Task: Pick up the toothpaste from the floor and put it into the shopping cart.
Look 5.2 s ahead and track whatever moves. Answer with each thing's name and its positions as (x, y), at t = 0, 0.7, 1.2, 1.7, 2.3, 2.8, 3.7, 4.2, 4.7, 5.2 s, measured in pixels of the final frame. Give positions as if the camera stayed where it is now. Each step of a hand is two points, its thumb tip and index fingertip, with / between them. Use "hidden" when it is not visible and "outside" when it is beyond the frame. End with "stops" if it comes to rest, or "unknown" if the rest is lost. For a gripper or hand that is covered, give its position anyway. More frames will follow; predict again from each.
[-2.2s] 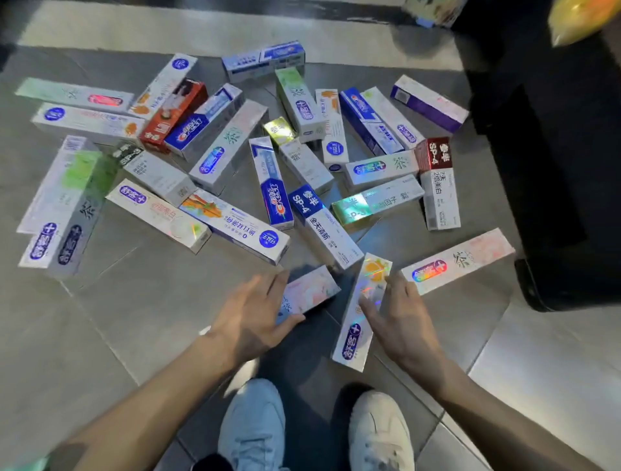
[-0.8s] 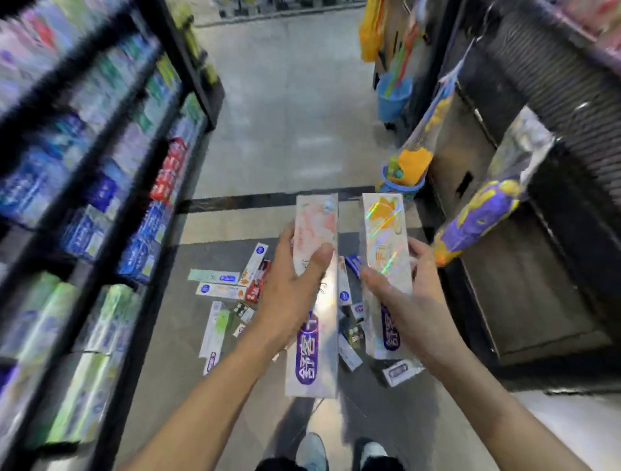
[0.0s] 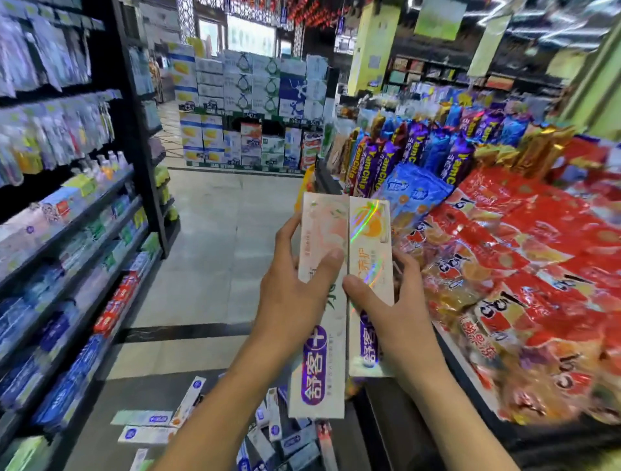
pink peach tea toothpaste box: (321, 305) outside hidden hidden hidden hidden hidden hidden hidden hidden

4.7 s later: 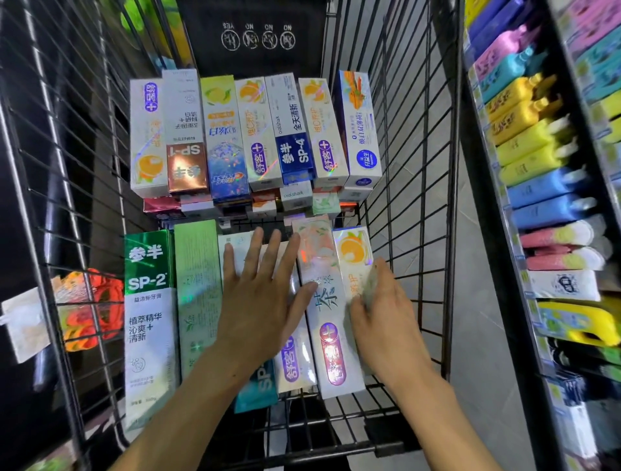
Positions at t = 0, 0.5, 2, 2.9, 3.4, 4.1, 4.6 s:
right hand: (354, 296)/(368, 257) (362, 297)/(382, 249) unknown

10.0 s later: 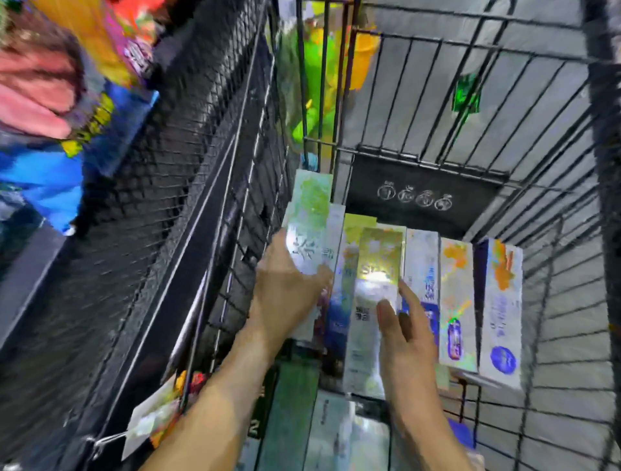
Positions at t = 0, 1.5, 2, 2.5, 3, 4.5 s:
green lime tea toothpaste box: (307, 254) (273, 252) (273, 252) (273, 252) hidden hidden
gold and white SP-3 toothpaste box: (375, 311) (317, 266) (307, 270) (307, 270) hidden hidden
left hand: (328, 267)/(306, 239) (268, 231)/(242, 170) (271, 243)/(247, 187) unknown
right hand: (374, 297)/(389, 274) (325, 256)/(336, 257) (355, 278)/(383, 251) unknown

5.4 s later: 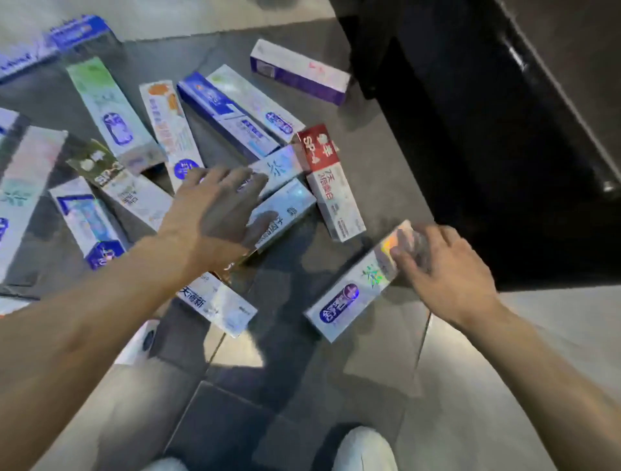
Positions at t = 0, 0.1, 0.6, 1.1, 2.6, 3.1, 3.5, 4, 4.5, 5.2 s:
left hand: (269, 216)/(249, 192) (272, 224)/(258, 198) (283, 214)/(271, 187) (349, 176)/(307, 163) unknown
right hand: (394, 249)/(414, 234) (395, 263)/(417, 258) (332, 260)/(377, 254) (354, 268)/(385, 267) unknown

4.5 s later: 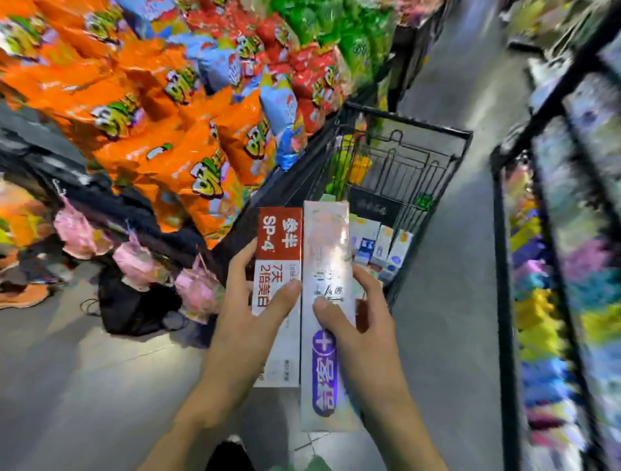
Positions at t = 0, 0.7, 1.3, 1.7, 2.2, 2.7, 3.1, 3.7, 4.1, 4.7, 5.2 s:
red and white SP-4 toothpaste box: (278, 296) (321, 199) (349, 218) (350, 220) (346, 224) (346, 224) (346, 224) (346, 224) hidden hidden hidden
pink peach tea toothpaste box: (328, 315) (340, 209) (367, 225) (369, 227) (361, 222) (359, 223) (359, 226) (359, 225) (359, 225) hidden hidden
left hand: (296, 283)/(270, 240) (337, 196)/(328, 178) (358, 216)/(345, 214) (360, 219)/(345, 213) (352, 220)/(341, 210) (347, 218)/(341, 210) (346, 218)/(341, 209) (345, 220)/(341, 210) (357, 202)/(358, 190) (465, 266)/(494, 248) unknown
right hand: (314, 302)/(340, 265) (340, 216)/(357, 203) (364, 231)/(376, 223) (369, 232)/(378, 224) (364, 221)/(369, 223) (365, 223)/(363, 231) (365, 225)/(363, 232) (363, 225)/(363, 232) (381, 205)/(395, 208) (485, 313)/(546, 339) unknown

